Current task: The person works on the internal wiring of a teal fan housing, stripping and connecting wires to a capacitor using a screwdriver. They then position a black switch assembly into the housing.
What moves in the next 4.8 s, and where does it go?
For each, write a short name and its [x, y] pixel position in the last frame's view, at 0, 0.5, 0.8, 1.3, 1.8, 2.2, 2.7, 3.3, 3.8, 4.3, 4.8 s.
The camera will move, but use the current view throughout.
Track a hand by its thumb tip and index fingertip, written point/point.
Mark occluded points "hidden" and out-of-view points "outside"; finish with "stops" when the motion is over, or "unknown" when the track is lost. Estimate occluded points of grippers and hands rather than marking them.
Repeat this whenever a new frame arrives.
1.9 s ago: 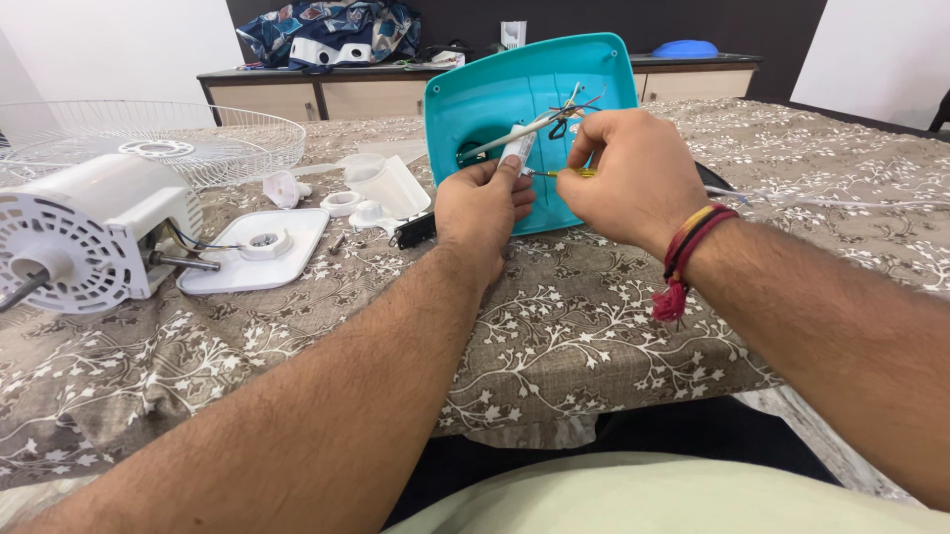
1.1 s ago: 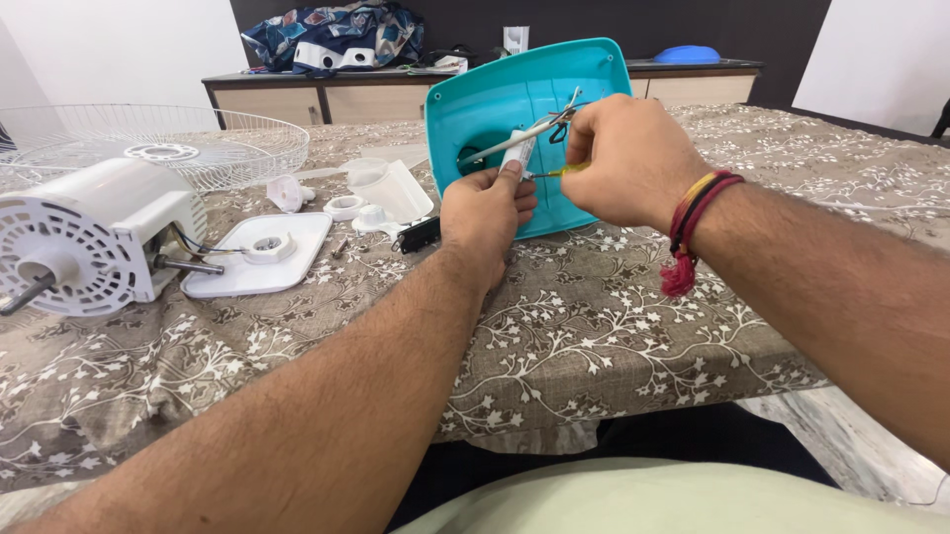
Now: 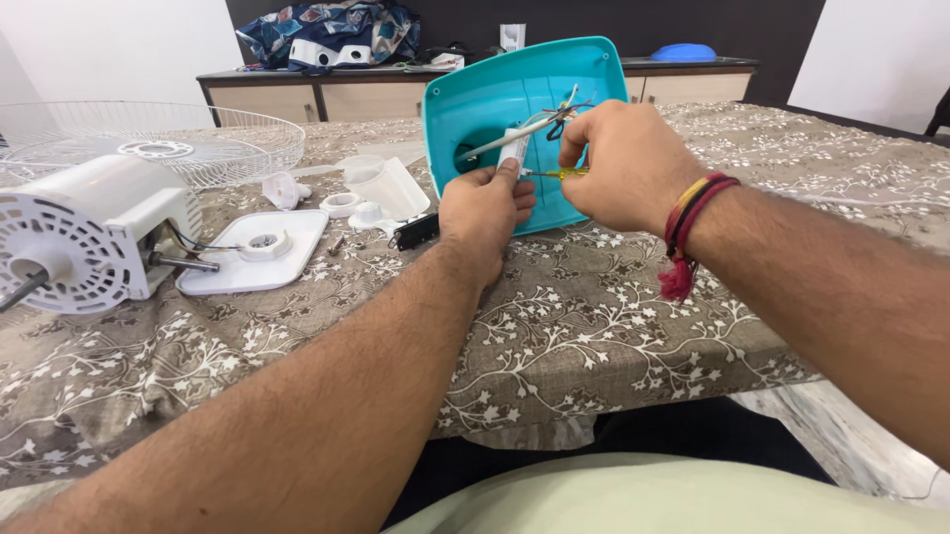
yellow-handled screwdriver: [568, 174] [552, 173] [547, 171] [543, 172] [562, 181] [592, 200] [612, 216] [608, 197] [583, 183] [601, 152] [572, 107]
white cylindrical capacitor with wires: [512, 148] [511, 149] [513, 148] [510, 147] [507, 146] [508, 153] [519, 147] [507, 125] [518, 104] [534, 107] [537, 110]
left hand: [513, 159]/[523, 175] [510, 162]/[521, 174] [512, 159]/[521, 175] [511, 161]/[519, 173] [506, 160]/[515, 174] [527, 168]/[496, 164] [472, 170]/[442, 165] [421, 125]/[392, 145] [465, 126]/[445, 138] [507, 181]/[490, 156] [492, 166]/[493, 148]
right hand: [579, 181]/[573, 168] [568, 172]/[586, 192] [573, 174]/[572, 167] [567, 172]/[560, 180] [562, 171]/[569, 179] [592, 202]/[593, 219] [590, 221]/[598, 215] [600, 204]/[592, 187] [595, 195]/[577, 179] [592, 151]/[585, 134] [557, 120]/[552, 82]

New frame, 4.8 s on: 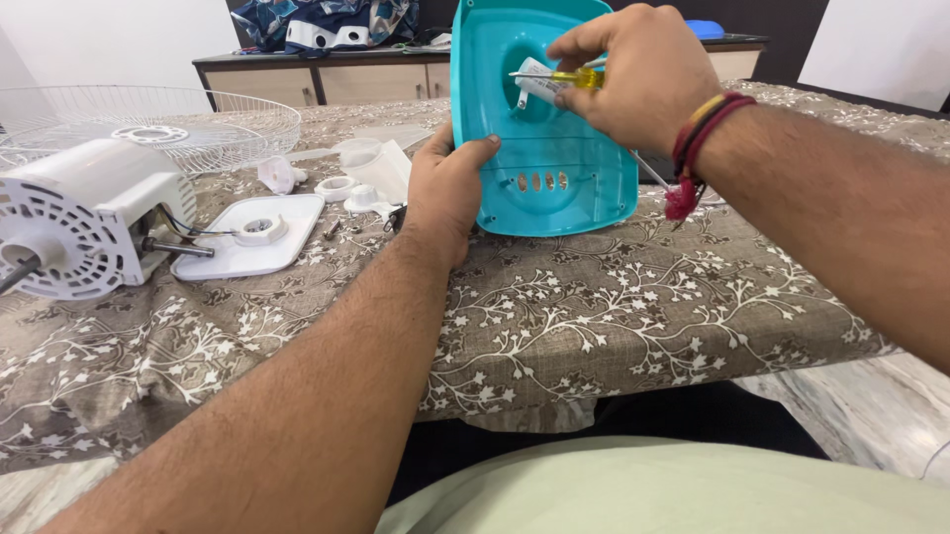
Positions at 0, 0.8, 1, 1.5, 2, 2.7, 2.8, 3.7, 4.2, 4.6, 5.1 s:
teal plastic fan housing: [543, 116] [545, 116] [543, 116] [539, 114] [541, 106] [541, 122] [533, 124] stops
yellow-handled screwdriver: [576, 77] [566, 73] [570, 89] [578, 140] [571, 193] [582, 115] [578, 103] [562, 85] [558, 74] [538, 68] [523, 87]
white cylindrical capacitor with wires: [539, 82] [527, 73] [535, 73] [535, 73] [535, 73] [536, 83] [526, 83] [511, 85] [508, 84] [511, 85] [532, 101]
left hand: [492, 142]/[494, 124] [494, 138]/[494, 122] [489, 136]/[488, 115] [490, 137]/[478, 114] [497, 157]/[474, 111] [482, 95]/[481, 109] [495, 103]/[483, 100] [492, 114]/[470, 108] [494, 117]/[473, 108] [500, 113]/[474, 103] [502, 114]/[474, 104]
right hand: [560, 92]/[555, 51] [545, 91]/[542, 56] [555, 130]/[587, 113] [588, 146]/[575, 157] [576, 202]/[559, 179] [601, 119]/[586, 112] [595, 117]/[584, 102] [545, 100]/[560, 87] [546, 98]/[541, 79] [544, 88]/[528, 72] [533, 81]/[545, 61]

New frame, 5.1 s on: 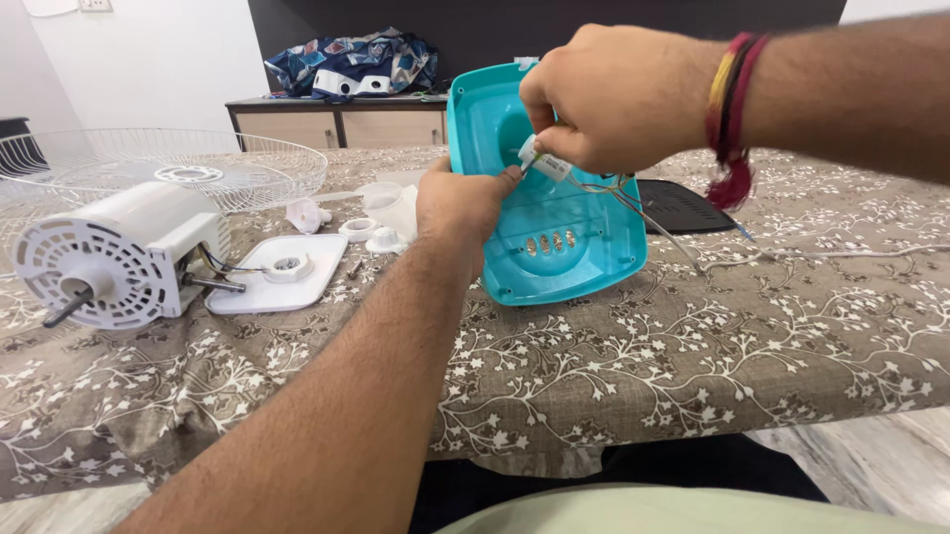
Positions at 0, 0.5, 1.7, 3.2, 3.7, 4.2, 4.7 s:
yellow-handled screwdriver: [540, 151] [552, 133] [557, 144] [626, 224] [662, 216] [655, 179] [677, 202]
white cylindrical capacitor with wires: [548, 162] [530, 147] [534, 151] [546, 152] [534, 153] stops
left hand: [520, 173]/[494, 161] [516, 169]/[492, 163] [516, 177]/[488, 165] [518, 230]/[511, 218] [480, 194]/[483, 195] [480, 200]/[481, 200] [479, 200]/[476, 202]
right hand: [550, 147]/[561, 130] [558, 150]/[550, 134] [561, 156]/[560, 143] [626, 241]/[621, 224] [637, 225]/[644, 239] [660, 191]/[647, 197] [693, 226]/[695, 204]

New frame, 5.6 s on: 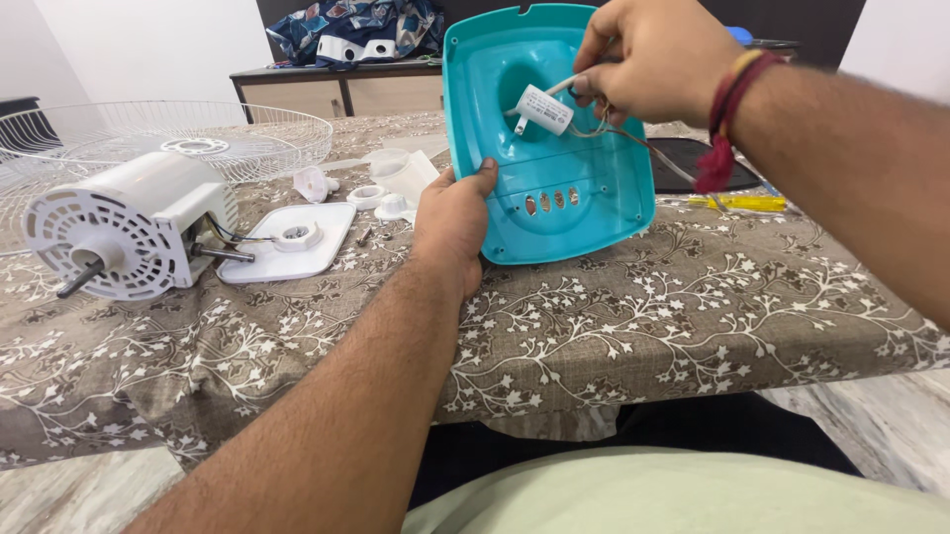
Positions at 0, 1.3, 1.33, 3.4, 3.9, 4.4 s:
teal plastic fan housing: [546, 136] [552, 135] [552, 135] [568, 140] [563, 140] [563, 132]
white cylindrical capacitor with wires: [545, 110] [551, 109] [551, 108] [564, 107] stops
white power cord: [683, 175] [701, 187] [701, 187] [730, 67] [596, 32] [575, 18]
left hand: [491, 161]/[494, 161] [494, 157]/[496, 163] [493, 158]/[495, 163] [614, 45]/[584, 25] [569, 55]/[555, 68] [557, 65]/[549, 76]
right hand: [586, 81]/[587, 71] [567, 93]/[552, 82] [567, 93]/[551, 83] [607, 37]/[597, 42] [626, 40]/[618, 44] outside/[614, 10]

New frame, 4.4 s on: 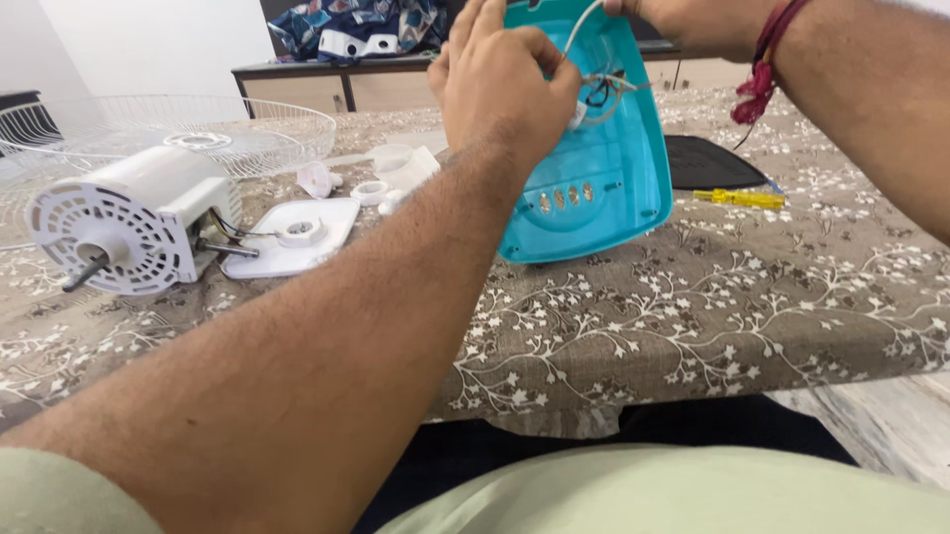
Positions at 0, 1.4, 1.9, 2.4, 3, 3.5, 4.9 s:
teal plastic fan housing: [568, 132] [566, 136] [571, 131] [570, 131] [575, 127] [572, 127] [588, 123]
white power cord: [582, 21] [647, 8] [655, 84] [722, 143] [710, 186] [686, 174] [804, 183]
left hand: [564, 67]/[556, 78] [555, 69]/[533, 2] [552, 55]/outside [562, 60]/[538, 20] [522, 96]/[487, 21] [487, 89]/[484, 10] [507, 151]/[509, 148]
right hand: outside/[620, 15] outside [625, 47]/[616, 44] [623, 89]/[598, 89] [716, 113]/[706, 117] [679, 179]/[733, 181] [569, 265]/[564, 250]

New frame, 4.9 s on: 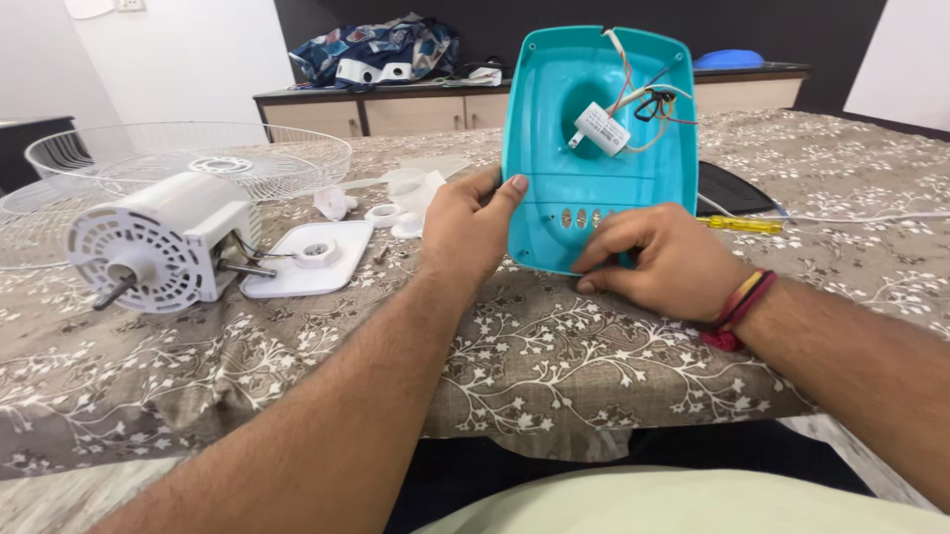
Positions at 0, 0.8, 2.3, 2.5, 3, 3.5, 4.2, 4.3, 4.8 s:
black switch assembly: hidden [484, 222] [605, 212] stops
left hand: [521, 180]/[523, 175] [481, 243]/[483, 229] [535, 218]/[492, 181] [542, 216]/[523, 193] [579, 217]/[554, 212] [585, 220]/[551, 206] [588, 234]/[555, 213] [586, 233]/[556, 213] [558, 227]/[550, 209]
right hand: [583, 291]/[578, 276] [586, 263]/[596, 257] [638, 210]/[641, 191] [635, 222]/[639, 202] [626, 231]/[633, 199] [631, 236]/[634, 200] [619, 236]/[613, 206] [614, 236]/[605, 199] [594, 239]/[569, 206]

